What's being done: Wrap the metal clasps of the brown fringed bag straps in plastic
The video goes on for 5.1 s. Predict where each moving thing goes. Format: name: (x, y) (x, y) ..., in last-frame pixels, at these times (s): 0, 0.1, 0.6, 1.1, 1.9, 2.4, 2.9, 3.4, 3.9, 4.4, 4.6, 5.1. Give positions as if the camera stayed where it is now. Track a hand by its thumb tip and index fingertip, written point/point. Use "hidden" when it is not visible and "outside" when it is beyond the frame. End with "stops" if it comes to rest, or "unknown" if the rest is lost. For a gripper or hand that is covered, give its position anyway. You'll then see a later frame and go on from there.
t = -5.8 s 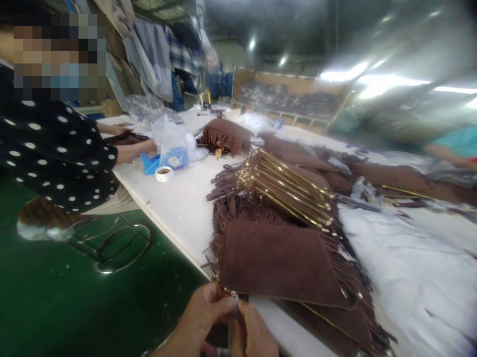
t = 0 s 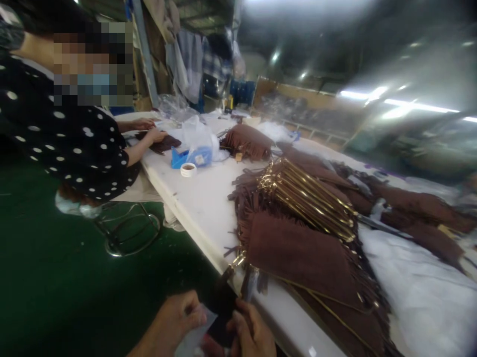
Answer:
brown bag strap with gold clasp: (222, 290) (221, 286) (219, 276) (219, 276) (219, 276) (218, 276) (214, 274) (218, 277) (218, 277) (218, 277) (219, 277) (210, 273)
clear plastic sleeve: (195, 332) (196, 318) (184, 307) (186, 295) (193, 294) (185, 294) (180, 299) (186, 293) (189, 298) (189, 296) (180, 299) (175, 304)
left hand: (207, 314)/(195, 322) (204, 304)/(194, 312) (190, 293)/(188, 305) (192, 286)/(186, 295) (192, 291)/(194, 302) (184, 289)/(180, 300) (175, 293)/(175, 305) (186, 292)/(183, 299) (175, 308)/(169, 320) (187, 295)/(183, 308) (178, 296)/(174, 308) (172, 297)/(168, 311)
right hand: (235, 309)/(234, 303) (226, 298)/(229, 288) (211, 276)/(212, 280) (198, 299)/(205, 293) (189, 305)/(192, 319) (215, 289)/(224, 287) (210, 277)/(211, 280) (189, 293)/(192, 292) (201, 287)/(200, 298) (202, 289)/(202, 293) (213, 286)/(219, 289) (203, 276)/(202, 281)

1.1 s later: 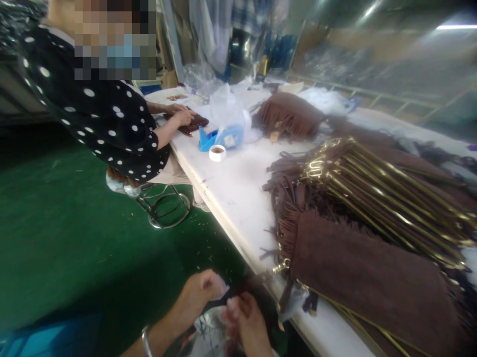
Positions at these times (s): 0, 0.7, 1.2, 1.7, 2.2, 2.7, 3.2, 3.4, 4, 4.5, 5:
brown bag strap with gold clasp: (255, 281) (255, 281) (252, 277) (247, 275) (251, 277) (251, 277) (251, 277) (253, 278) (245, 277) stops
clear plastic sleeve: (219, 295) (226, 295) (218, 292) (212, 294) (219, 290) (221, 293) (222, 292) (212, 292) (207, 294) (209, 295) (218, 294)
left hand: (225, 287)/(219, 293) (227, 297)/(228, 304) (217, 287)/(213, 297) (207, 287)/(208, 298) (218, 289)/(215, 295) (207, 298)/(202, 308) (219, 292)/(216, 302) (210, 289)/(207, 299) (205, 288)/(202, 300) (209, 292)/(204, 303) unknown
right hand: (231, 299)/(237, 290) (223, 306)/(225, 316) (249, 290)/(256, 286) (243, 276)/(243, 278) (222, 292)/(224, 288) (234, 286)/(233, 296) (235, 289)/(235, 290) (247, 287)/(252, 286) (237, 278)/(234, 280) stops

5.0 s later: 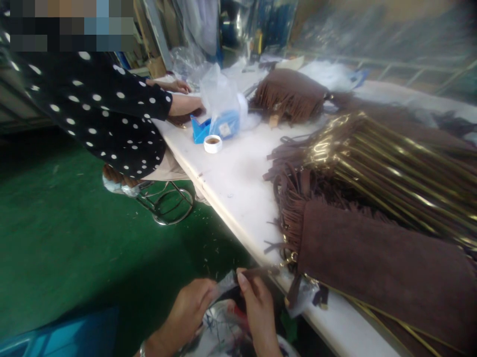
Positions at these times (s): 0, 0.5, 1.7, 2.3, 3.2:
brown bag strap with gold clasp: (250, 274) (251, 280) (270, 306) (279, 311) (269, 324)
clear plastic sleeve: (223, 291) (233, 289) (269, 284) (280, 281) (259, 324)
right hand: (242, 275)/(238, 274) (259, 278)/(255, 269) (285, 288)/(274, 274) (269, 311)/(258, 292) unknown

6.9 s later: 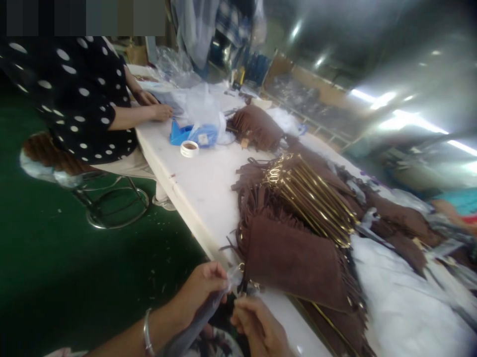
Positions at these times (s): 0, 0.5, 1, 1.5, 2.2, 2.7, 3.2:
brown bag strap with gold clasp: (204, 315) (216, 302) (212, 307) (212, 313) (221, 315) (216, 314) (219, 318)
clear plastic sleeve: (198, 323) (213, 305) (207, 313) (208, 318) (219, 319) (212, 319) (216, 324)
left hand: (229, 285)/(227, 281) (230, 281)/(227, 284) (227, 288)/(226, 290) (228, 278)/(224, 291) (221, 299)/(236, 293) (228, 287)/(223, 298) (237, 296)/(235, 301)
right hand: (240, 301)/(228, 303) (238, 293)/(223, 284) (237, 285)/(235, 270) (233, 288)/(236, 299) (235, 285)/(224, 299) (236, 288)/(224, 291) (238, 290)/(224, 289)

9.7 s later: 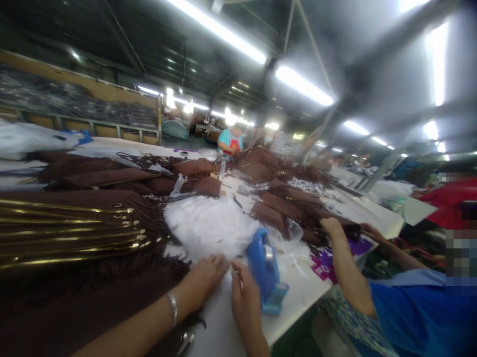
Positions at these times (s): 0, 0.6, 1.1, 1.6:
small white wrapping sheet: (230, 268) (231, 270) (235, 274) (237, 279)
left hand: (215, 277)/(230, 268) (217, 246)/(226, 241) (221, 278)/(236, 273) (232, 284)/(230, 285)
right hand: (234, 273)/(231, 262) (235, 286)/(231, 272) (237, 291)/(235, 295) (239, 291)/(244, 278)

